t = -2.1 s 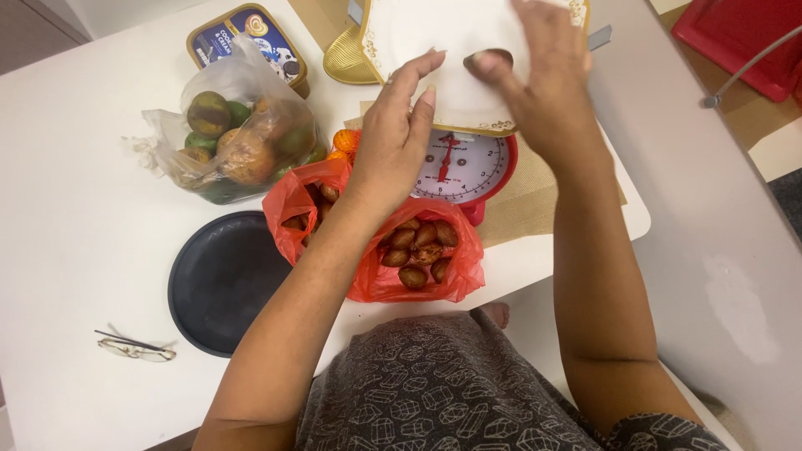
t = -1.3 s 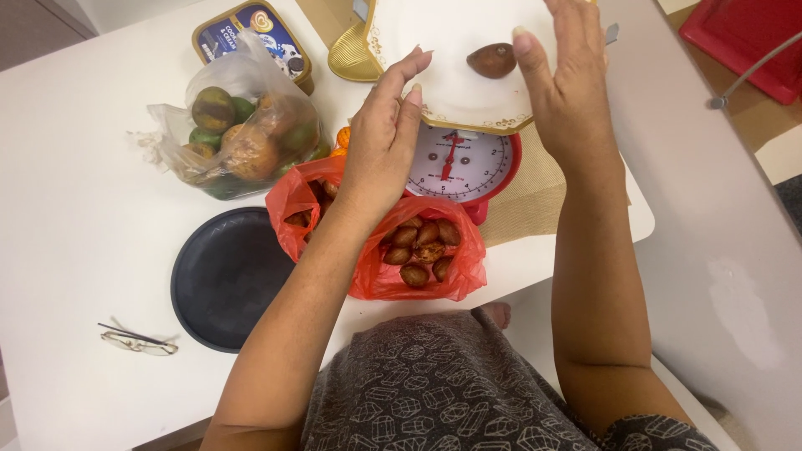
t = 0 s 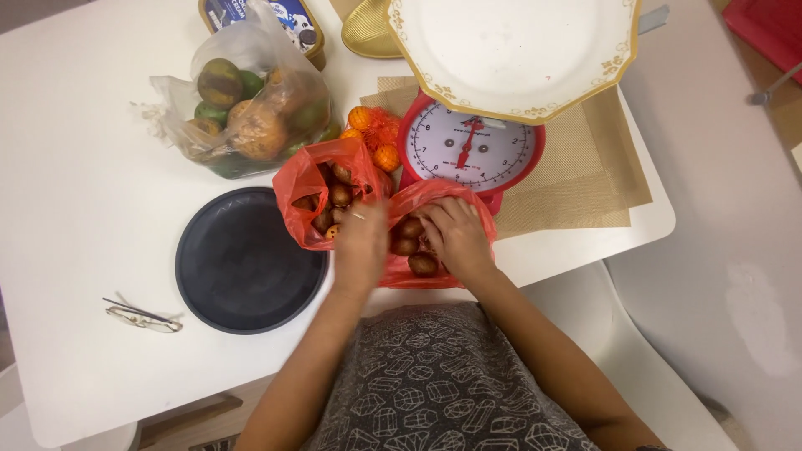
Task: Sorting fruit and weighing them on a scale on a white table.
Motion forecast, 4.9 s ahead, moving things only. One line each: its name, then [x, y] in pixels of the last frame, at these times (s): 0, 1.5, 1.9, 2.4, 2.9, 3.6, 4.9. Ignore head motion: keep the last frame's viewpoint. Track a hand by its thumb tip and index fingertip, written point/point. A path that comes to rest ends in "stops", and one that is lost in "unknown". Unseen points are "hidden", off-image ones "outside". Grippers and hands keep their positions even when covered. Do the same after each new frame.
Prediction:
large brown oval fruit: hidden [420, 193] [548, 8] [539, 18] [537, 22] [515, 124] hidden
left hand: [381, 223]/[385, 206] [424, 215]/[418, 178] [456, 155]/[453, 121] [449, 113]/[452, 94] [446, 109]/[451, 91] [404, 232]/[406, 220] [361, 240]/[360, 215]
right hand: [424, 224]/[422, 208] [421, 210]/[422, 169] [527, 28]/outside [523, 35]/outside outside [496, 140]/[501, 103] [408, 237]/[406, 227]

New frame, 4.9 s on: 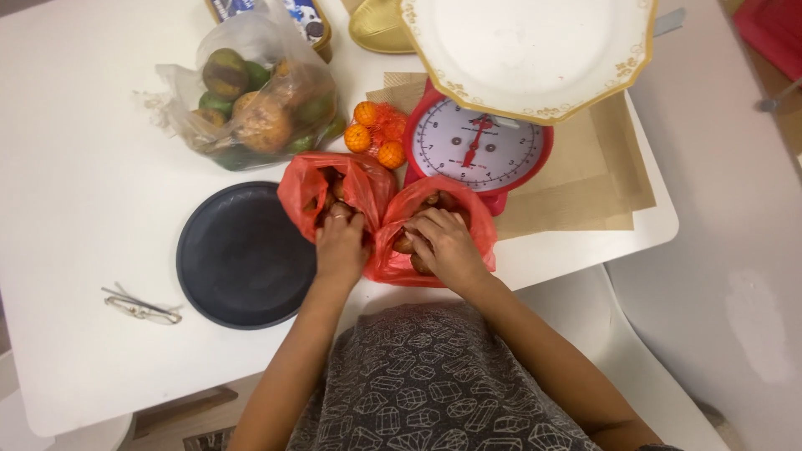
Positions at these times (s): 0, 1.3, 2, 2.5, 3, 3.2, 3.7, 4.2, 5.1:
round brown fruit with pale end: hidden [545, 66] [554, 73] [559, 66] [454, 195] hidden hidden hidden hidden
left hand: [362, 239]/[361, 214] [453, 140]/[464, 116] [423, 128]/[437, 123] [407, 140]/[419, 134] [370, 223]/[376, 203] [376, 213]/[374, 186] [320, 193]/[314, 180] [306, 189]/[305, 174] [346, 198]/[333, 190]
right hand: [410, 237]/[408, 227] [518, 90]/[543, 48] [579, 46]/[603, 7] [558, 76]/[572, 24] [454, 215]/[448, 183] [406, 230]/[402, 210] [405, 222]/[404, 212] [405, 230]/[404, 222] [347, 223]/[340, 182]

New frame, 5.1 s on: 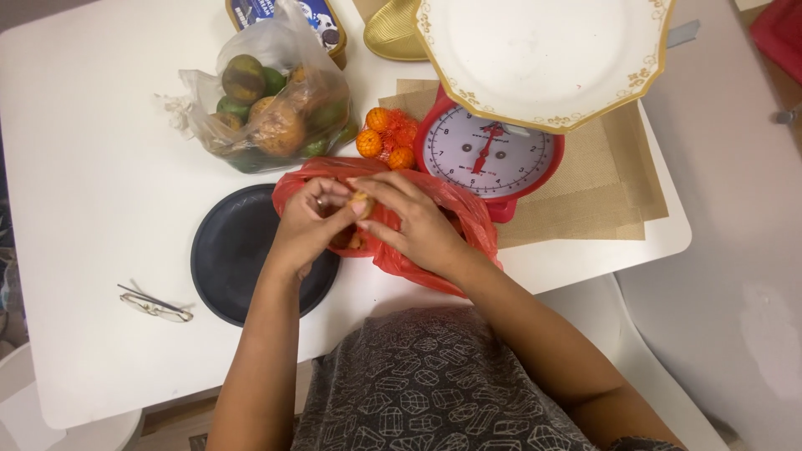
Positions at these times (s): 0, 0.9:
elongated tan-brown fruit: [358, 203] [574, 78]
left hand: [360, 202]/[348, 193] [480, 138]/[478, 113]
right hand: [361, 226]/[356, 185] [546, 87]/[575, 55]

